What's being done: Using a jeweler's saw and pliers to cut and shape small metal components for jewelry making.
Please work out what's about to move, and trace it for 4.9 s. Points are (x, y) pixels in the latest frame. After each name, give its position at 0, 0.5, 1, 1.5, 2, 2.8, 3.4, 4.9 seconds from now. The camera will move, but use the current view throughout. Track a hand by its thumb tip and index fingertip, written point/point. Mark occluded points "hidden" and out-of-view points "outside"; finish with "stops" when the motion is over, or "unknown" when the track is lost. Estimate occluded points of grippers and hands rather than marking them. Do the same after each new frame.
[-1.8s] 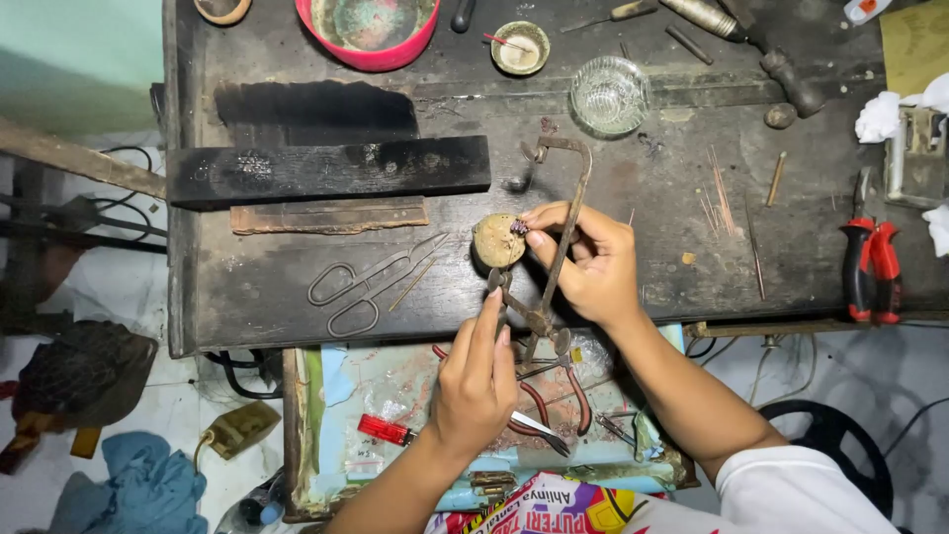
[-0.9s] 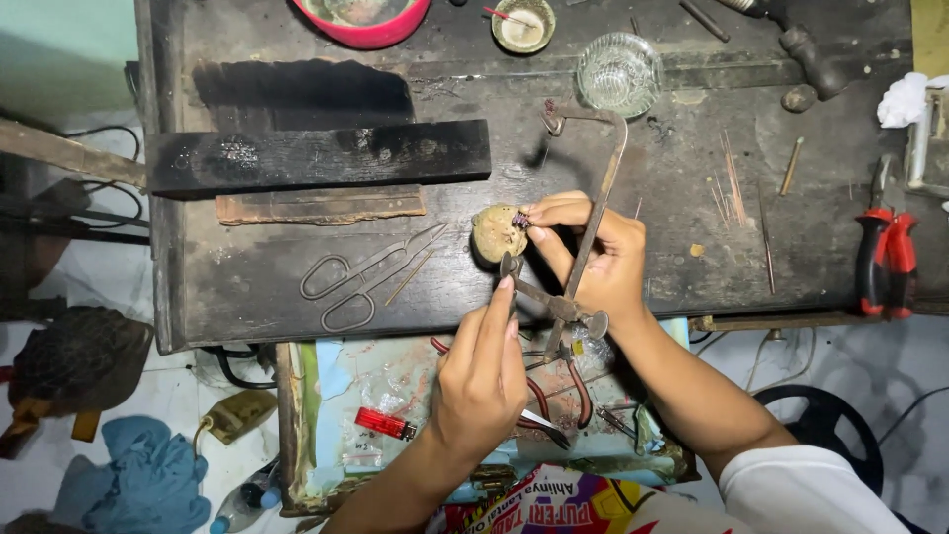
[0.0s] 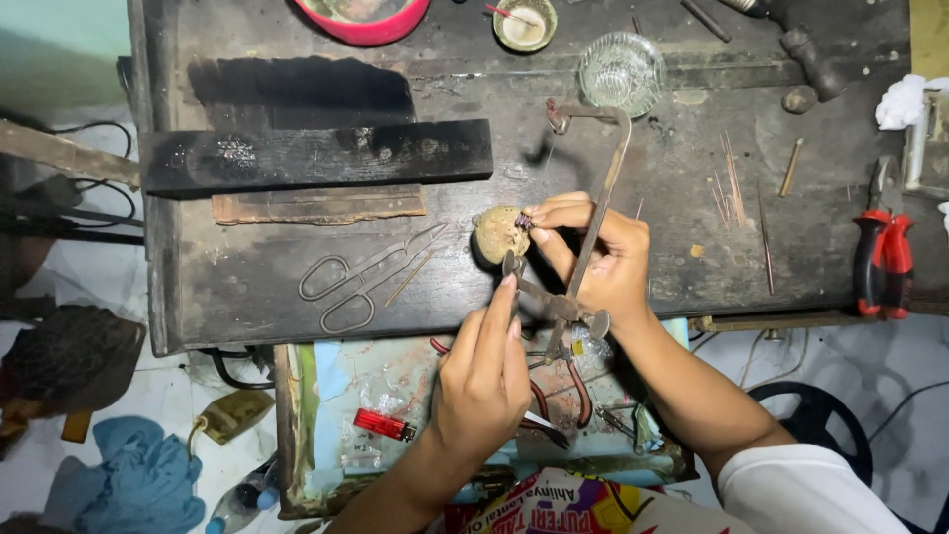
metal-framed jeweler's saw: (589, 237) (587, 244) (579, 278) (594, 257) (577, 267) (570, 274) (574, 259) (591, 261)
left hand: (511, 325)/(509, 282) (510, 339)/(508, 294) (501, 368)/(496, 329) (498, 344)/(497, 304) (483, 364)/(483, 316) (484, 367)/(476, 317) (485, 362)/(479, 312) (510, 340)/(500, 318)

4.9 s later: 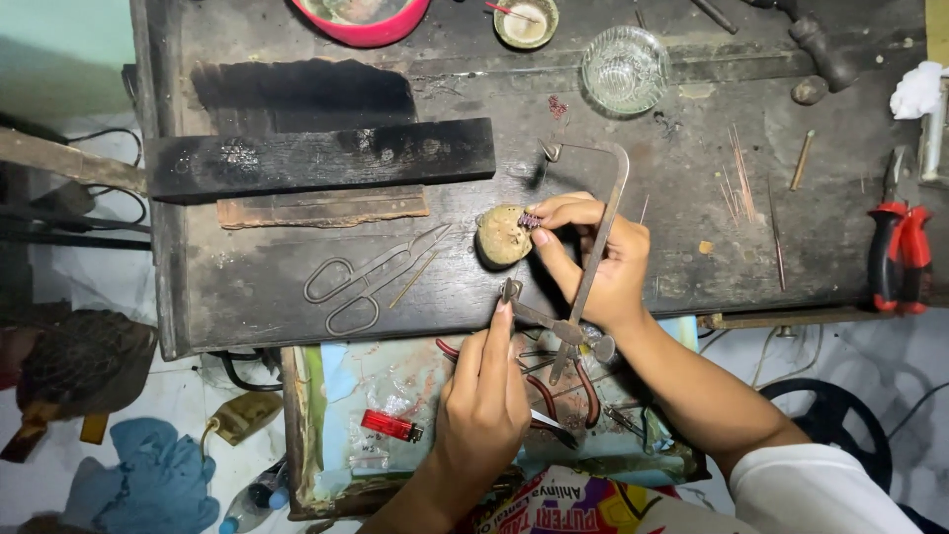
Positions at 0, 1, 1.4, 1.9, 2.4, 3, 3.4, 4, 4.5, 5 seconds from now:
metal-framed jeweler's saw: (593, 260) (598, 258) (597, 260) (586, 287) (588, 285) (582, 290) (581, 293) (574, 289) (545, 276) (454, 260)
left hand: (512, 340)/(502, 318) (504, 339)/(508, 335) (503, 331)/(505, 324) (500, 367)/(501, 354) (503, 356)/(505, 358) (501, 363)/(500, 358) (504, 370)/(498, 357) (503, 367)/(495, 358) (494, 368)/(493, 326) (493, 360)/(518, 356)

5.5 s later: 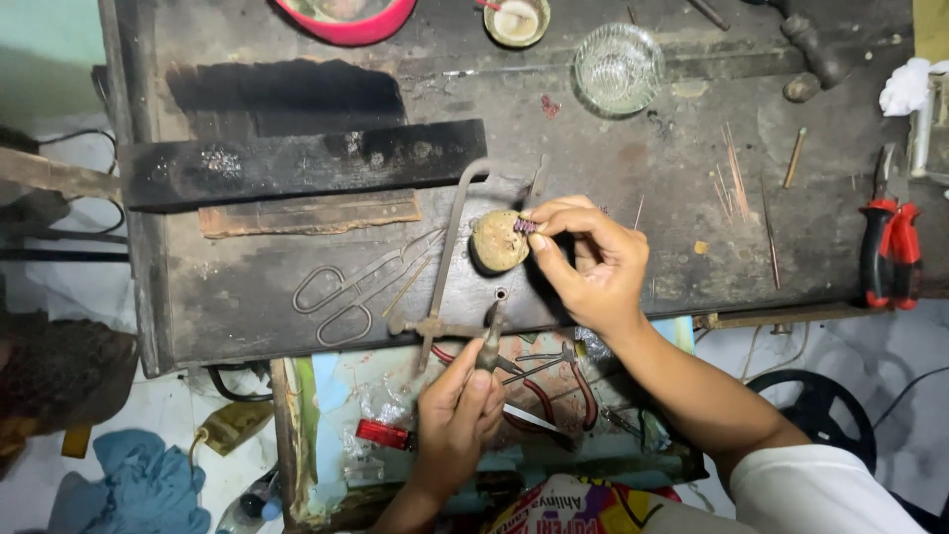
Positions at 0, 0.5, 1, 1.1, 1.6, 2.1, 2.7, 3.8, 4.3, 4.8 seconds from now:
metal-framed jeweler's saw: (445, 264) (445, 253) (444, 263) (444, 262) (443, 265) (422, 290) (415, 269) (583, 285) (588, 261) (584, 261)
small reddish-purple metal jewelry piece: (525, 225) (524, 225) (523, 225) (522, 225) (524, 224) (524, 223) (611, 265) (522, 227) stops
left hand: (489, 372)/(512, 357) (488, 367)/(508, 329) (489, 373)/(512, 357) (488, 375)/(511, 352) (484, 380)/(495, 335) (469, 387)/(494, 375) (464, 378)/(457, 336) (498, 380)/(488, 341) (503, 349)/(491, 319) (508, 359)/(497, 328)
right hand: (533, 234)/(544, 236) (534, 234)/(542, 236) (533, 233)/(541, 237) (533, 232)/(541, 236) (534, 233)/(542, 235) (533, 232)/(543, 236) (612, 284)/(646, 286) (532, 230)/(536, 221) (528, 238)/(537, 232) (528, 237)/(533, 234)

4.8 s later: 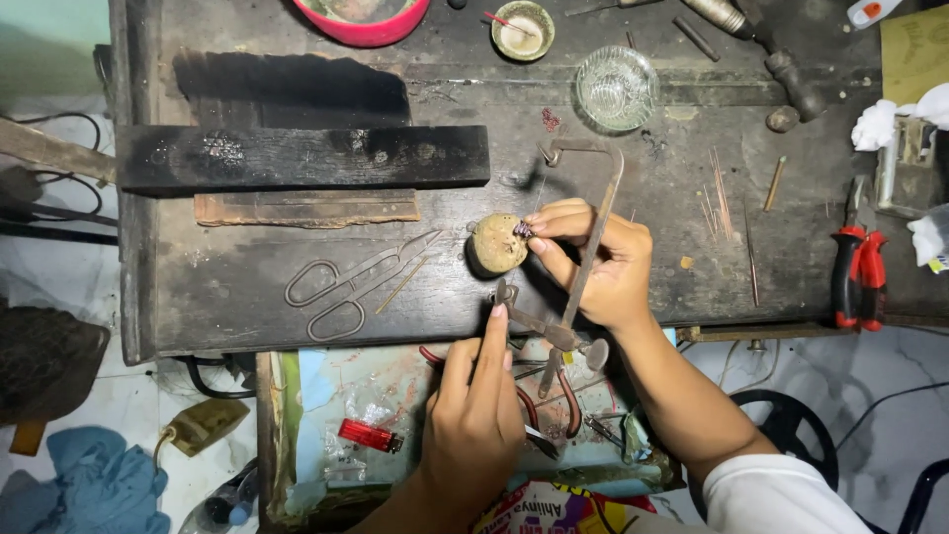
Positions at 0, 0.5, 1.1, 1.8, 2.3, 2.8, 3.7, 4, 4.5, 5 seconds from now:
metal-framed jeweler's saw: (586, 263) (476, 251) (450, 250) (441, 266) (373, 253) (427, 253) stops
small reddish-purple metal jewelry piece: (522, 230) (526, 229) (529, 231) (527, 229) (536, 226) (609, 285) (597, 298) (593, 295) (591, 295) (587, 265)
left hand: (508, 355)/(498, 324) (491, 367)/(489, 322) (484, 373)/(480, 321) (479, 384)/(500, 351) (442, 376)/(465, 353) (466, 350)/(479, 324) (467, 346)/(483, 351) (467, 347)/(485, 343) stops
right hand: (531, 238)/(536, 236) (534, 236)/(544, 238) (535, 238)/(545, 240) (535, 239)/(544, 241) (539, 231)/(555, 233) (601, 305)/(652, 296) (581, 322)/(642, 305) (574, 317)/(636, 304) (582, 314)/(630, 308) (593, 278)/(600, 269)

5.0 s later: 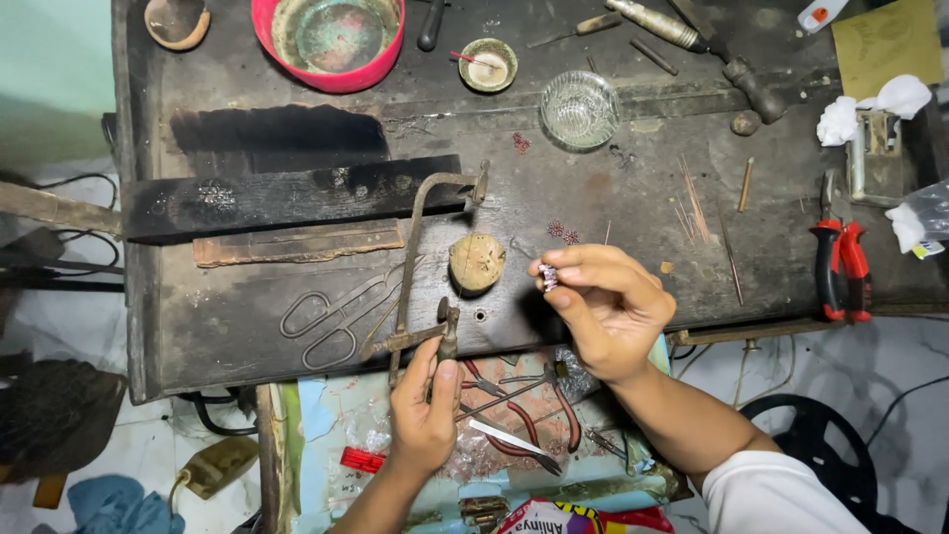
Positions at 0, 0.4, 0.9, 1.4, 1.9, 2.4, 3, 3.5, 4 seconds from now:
metal-framed jeweler's saw: (406, 277) (408, 275) (415, 280) (552, 278) (547, 272) (542, 272) (453, 293) (431, 287) (426, 284)
small reddish-purple metal jewelry piece: (547, 277) (545, 282) (531, 245) (493, 250) stops
left hand: (452, 367)/(467, 358) (451, 366)/(465, 345) (449, 367)/(468, 360) (480, 375)/(475, 334) (476, 366)/(474, 326) (479, 367)/(471, 330) (466, 395)/(478, 357) (466, 394)/(470, 347) (464, 394)/(470, 346)
right hand: (553, 289)/(560, 280) (567, 285)/(555, 271) (548, 251)/(542, 242) (504, 260)/(509, 252) stops

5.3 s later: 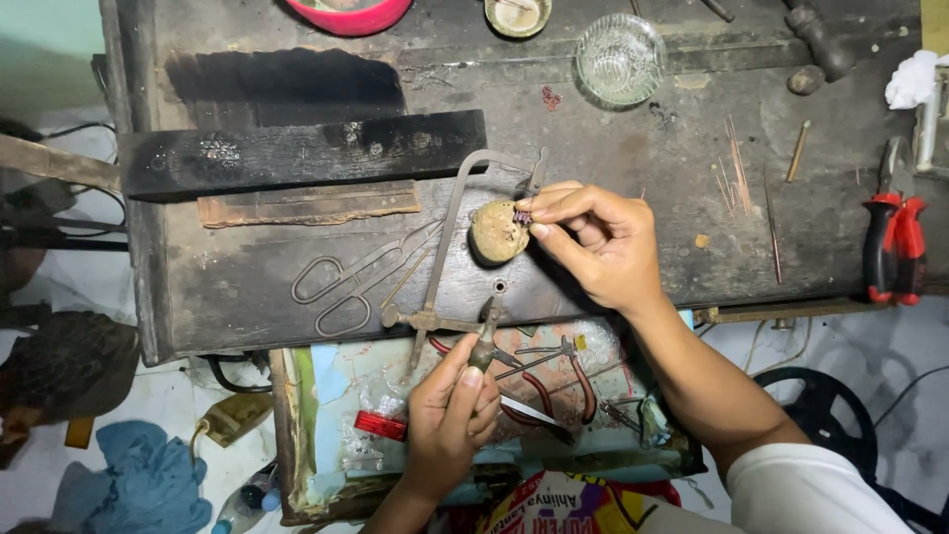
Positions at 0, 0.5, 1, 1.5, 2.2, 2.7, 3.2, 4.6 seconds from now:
metal-framed jeweler's saw: (440, 255) (436, 267) (418, 270) (423, 268) (436, 275) (582, 262) (580, 247) (570, 252)
small reddish-purple metal jewelry piece: (522, 218) (523, 217) (542, 216) (577, 239) (535, 209) (523, 219) stops
left hand: (476, 374)/(475, 320) (475, 379)/(499, 360) (463, 374)/(485, 350) (465, 372)/(475, 332) (472, 369)/(489, 351) (503, 354)/(495, 317) (498, 336)/(495, 298) (493, 338)/(492, 297)
right hand: (535, 226)/(546, 227) (534, 228)/(542, 224) (549, 226)/(565, 221) (579, 257)/(617, 242) (542, 217)/(542, 201) (532, 230)/(540, 222) stops

